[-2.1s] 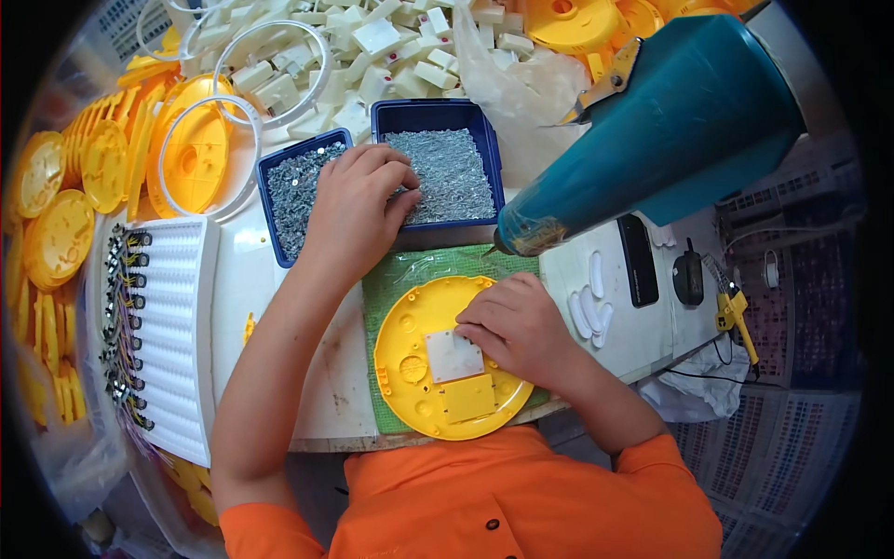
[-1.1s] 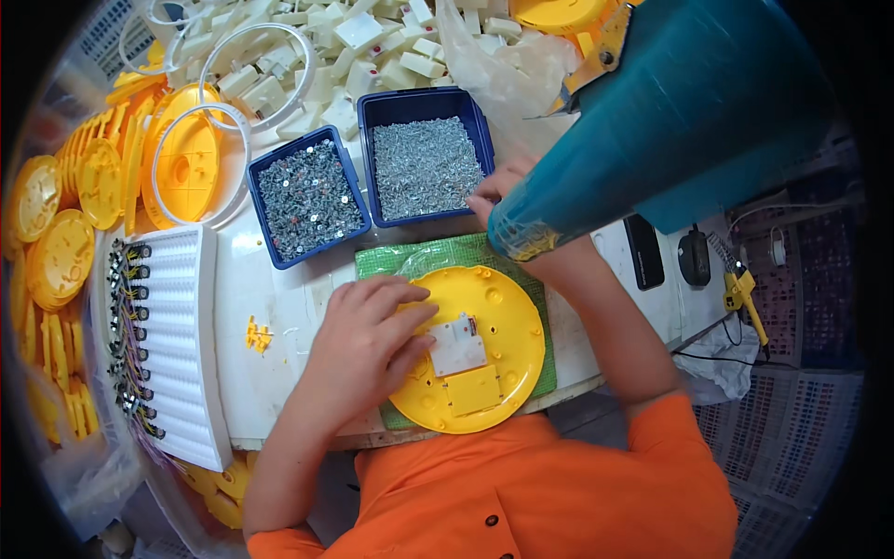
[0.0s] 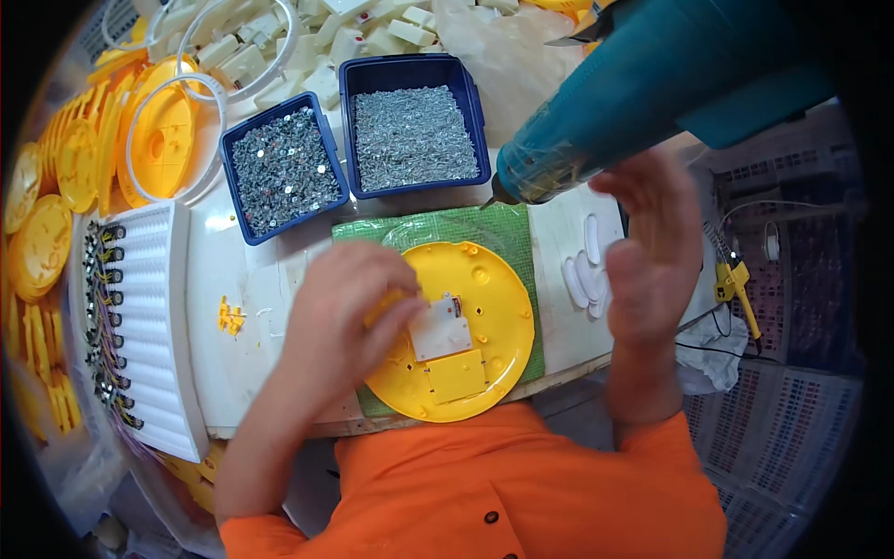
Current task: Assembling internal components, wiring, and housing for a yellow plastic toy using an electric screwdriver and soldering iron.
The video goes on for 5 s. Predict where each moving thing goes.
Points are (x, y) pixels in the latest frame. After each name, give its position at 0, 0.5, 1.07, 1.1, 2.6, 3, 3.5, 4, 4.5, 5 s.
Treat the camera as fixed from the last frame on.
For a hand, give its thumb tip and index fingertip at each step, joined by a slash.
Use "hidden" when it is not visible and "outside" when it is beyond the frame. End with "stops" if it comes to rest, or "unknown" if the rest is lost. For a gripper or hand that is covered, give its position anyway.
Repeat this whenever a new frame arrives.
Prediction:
teal electric screwdriver: (664, 84) (678, 155) (608, 182) (592, 173) (624, 183) (640, 278) (614, 306) (653, 358) (620, 415) (611, 420)
left hand: (413, 305)/(404, 293) (429, 366)/(420, 356) (429, 366)/(421, 355) (429, 365)/(422, 354) (431, 198)/(422, 188) (404, 187)/(410, 157) (428, 385)/(435, 350) (428, 393)/(434, 351) (430, 399)/(437, 351) (427, 414)/(426, 360)
right hand: (603, 242)/(618, 147) (808, 211)/(564, 69) (667, 218)/(514, 125) (648, 202)/(493, 123) (689, 218)/(470, 130) (692, 309)/(522, 246) (549, 302)/(494, 291) (631, 334)/(527, 316) (518, 396)/(501, 390) (529, 409)/(470, 389)

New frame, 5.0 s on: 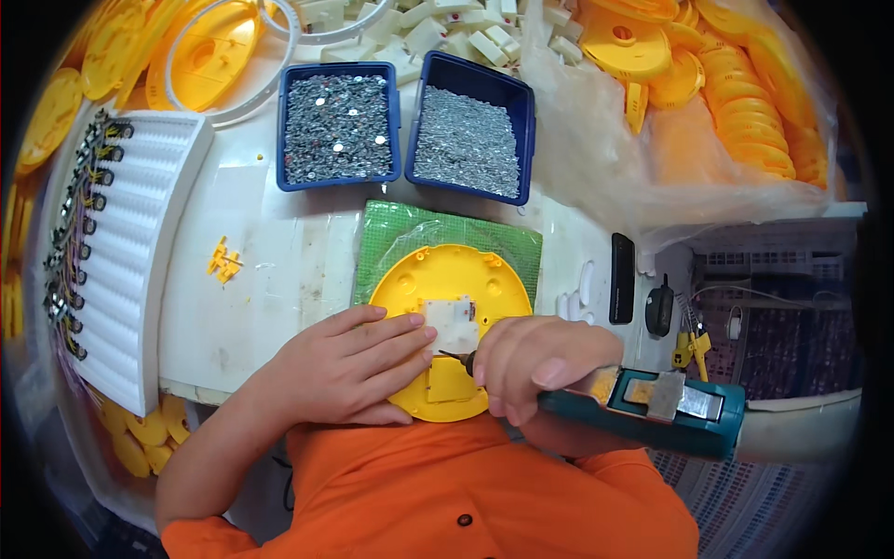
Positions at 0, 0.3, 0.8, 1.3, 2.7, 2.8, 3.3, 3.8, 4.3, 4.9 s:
teal electric screwdriver: (645, 412) (601, 435) (643, 349) (601, 337) (669, 168) (669, 168) (669, 168) (669, 168) (669, 168) (719, 179)
small black speaker with wires and switch board: hidden hidden hidden hidden (90, 191) (92, 167) (414, 397) (409, 306) (412, 305) (417, 306)
left hand: (410, 412)/(423, 357) (410, 413)/(420, 356) (413, 413)/(423, 358) (407, 414)/(419, 357) (81, 186)/(78, 191) (76, 170)/(79, 178) (381, 408)/(395, 404) (375, 343)/(387, 324) (335, 144)/(338, 126) (333, 152)/(326, 143)
right hand: (573, 402)/(533, 377) (492, 407)/(472, 396) (579, 347)/(537, 306) (550, 323)/(466, 308) (640, 309)/(614, 249) (622, 330)/(590, 273) (411, 371)/(375, 373) (420, 324)/(421, 302) (421, 322)/(423, 302) (770, 257)/(636, 115)

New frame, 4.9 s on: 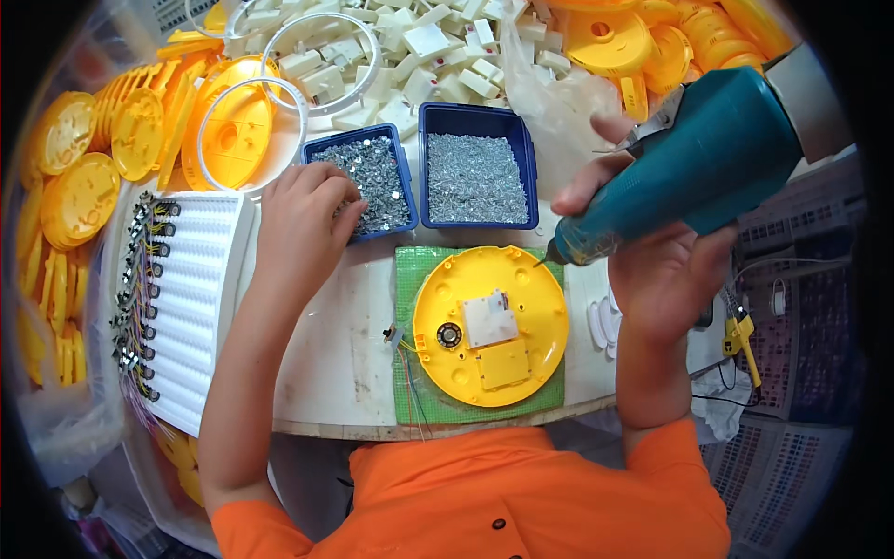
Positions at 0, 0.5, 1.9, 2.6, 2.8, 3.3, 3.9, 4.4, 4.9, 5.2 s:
teal electric screwdriver: (684, 165) (618, 306) (639, 305) (590, 262) (585, 267) (561, 298) (638, 337) (637, 330) (611, 328) (600, 331)
left hand: (358, 211)/(350, 204) (450, 349)/(454, 334) (356, 208)/(353, 197) (362, 225)/(356, 220) (417, 323)/(415, 315) (452, 383)/(457, 371) (459, 369)/(453, 358) (462, 368)/(453, 356) (458, 406)/(447, 337) (459, 403)/(451, 336)
right hand: (742, 233)/(595, 127) (643, 289)/(498, 268) (665, 308)/(541, 253) (642, 298)/(487, 222) (639, 300)/(484, 227) (557, 314)/(446, 282) (567, 344)/(506, 300) (583, 325)/(526, 297) (618, 322)/(512, 291) (613, 329)/(501, 295)

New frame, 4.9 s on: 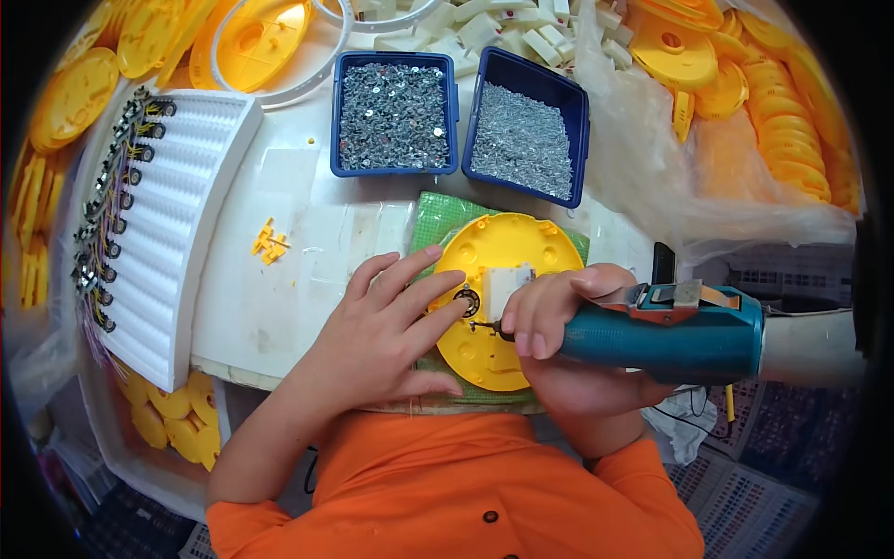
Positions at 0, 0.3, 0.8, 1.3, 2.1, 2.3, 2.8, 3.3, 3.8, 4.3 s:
teal electric screwdriver: (664, 335) (653, 336) (619, 383) (743, 296) (730, 145) stops
round yellow toy housing: (507, 302) (507, 302) (507, 302) (507, 302) (516, 300) (509, 290) (506, 294) (513, 284) (537, 287) (537, 287)
small black speaker with wires and switch board: (467, 302) (467, 302) (467, 302) (467, 302) (471, 302) (472, 288) (461, 293) (482, 273) (501, 278) (501, 278)
left hand: (456, 383)/(459, 304) (457, 381)/(463, 304) (456, 375)/(459, 304) (398, 328)/(373, 301) (336, 332)/(358, 326) (314, 306)/(325, 279) (371, 329)/(383, 313) (376, 298)/(377, 288) (412, 301)/(419, 297) (429, 351)/(442, 349)
right hand: (676, 331)/(584, 272) (670, 337)/(572, 273) (576, 347)/(499, 328) (741, 332)/(687, 193) (523, 333)/(530, 296) (518, 316)/(524, 280) (539, 349)/(547, 321) (515, 377)/(531, 360) (696, 356)/(687, 349) (724, 399)/(716, 399)

